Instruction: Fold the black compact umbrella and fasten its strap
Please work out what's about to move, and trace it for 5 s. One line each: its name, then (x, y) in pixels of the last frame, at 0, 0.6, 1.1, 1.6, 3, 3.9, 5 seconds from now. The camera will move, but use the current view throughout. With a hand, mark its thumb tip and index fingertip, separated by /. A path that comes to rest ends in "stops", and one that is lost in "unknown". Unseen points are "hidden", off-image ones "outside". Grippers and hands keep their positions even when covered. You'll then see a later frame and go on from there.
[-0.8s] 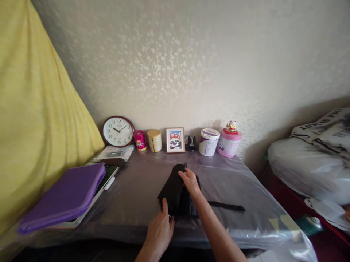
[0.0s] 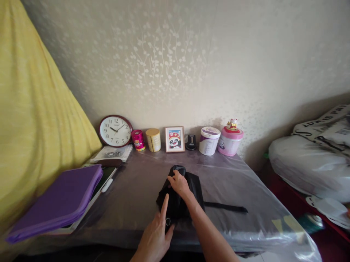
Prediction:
black compact umbrella: (176, 196) (176, 188) (174, 194) stops
right hand: (170, 177)/(172, 172) (169, 197)/(162, 195) (172, 172)/(169, 174) (198, 172)/(196, 171) (171, 175)/(174, 169) (168, 185)/(163, 183) (174, 177)/(170, 174)

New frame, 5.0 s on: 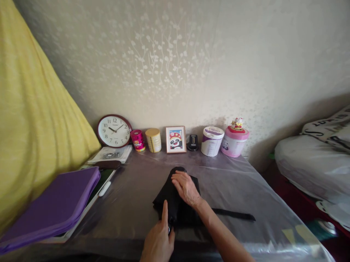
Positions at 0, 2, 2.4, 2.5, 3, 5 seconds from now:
left hand: (170, 227)/(164, 202) (169, 228)/(167, 218) (169, 228)/(165, 215) (169, 228)/(166, 215) (171, 229)/(161, 212) unknown
right hand: (175, 182)/(170, 178) (178, 218)/(174, 212) (195, 205)/(191, 205) (203, 200)/(199, 203) (205, 192)/(203, 197) (170, 181)/(174, 175)

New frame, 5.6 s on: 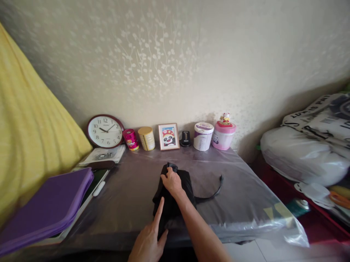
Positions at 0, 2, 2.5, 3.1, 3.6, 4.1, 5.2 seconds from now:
black compact umbrella: (171, 196) (168, 188) stops
right hand: (164, 175)/(167, 170) (165, 163)/(163, 164) (175, 180)/(174, 176) (170, 196)/(167, 192) (194, 185)/(192, 184) (192, 183)/(189, 179) (171, 170)/(174, 164)

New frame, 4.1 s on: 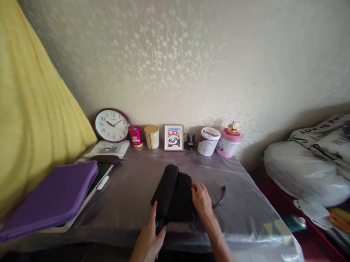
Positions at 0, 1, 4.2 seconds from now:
black compact umbrella: (170, 194) (171, 193) (179, 204)
left hand: (164, 224)/(154, 203) (162, 231)/(157, 203) (187, 246)/(181, 229)
right hand: (195, 189)/(192, 185) (174, 173)/(177, 168) (174, 192)/(186, 182)

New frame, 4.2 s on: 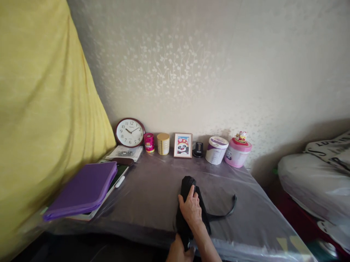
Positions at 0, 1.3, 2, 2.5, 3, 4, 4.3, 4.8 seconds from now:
black compact umbrella: (188, 207) (188, 199) (187, 197) (186, 197) (187, 197) (182, 196) (182, 195) (185, 197)
left hand: (195, 249)/(189, 233) (196, 239)/(197, 247) (189, 237)/(183, 219) unknown
right hand: (183, 195)/(194, 186) (189, 189)/(198, 183) (188, 184)/(197, 182) (188, 186)/(196, 183) (190, 186)/(192, 183) (184, 187)/(189, 180) (182, 187)/(190, 181) (186, 186)/(187, 184)

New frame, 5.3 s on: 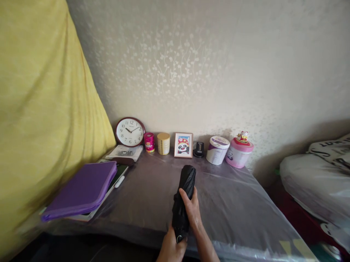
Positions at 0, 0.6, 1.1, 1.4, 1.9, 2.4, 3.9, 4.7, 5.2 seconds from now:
left hand: (187, 237)/(182, 222) (192, 236)/(190, 226) (187, 242)/(175, 217) (189, 237)/(185, 221) (193, 243)/(193, 231) (188, 241)/(180, 216) (182, 244)/(174, 213) (185, 235)/(174, 210) (176, 230)/(169, 200)
right hand: (182, 190)/(189, 184) (185, 190)/(187, 187) (185, 190)/(190, 186) (188, 190)/(188, 189) (187, 191)/(186, 189) (186, 191)/(188, 188) (183, 194)/(186, 191) stops

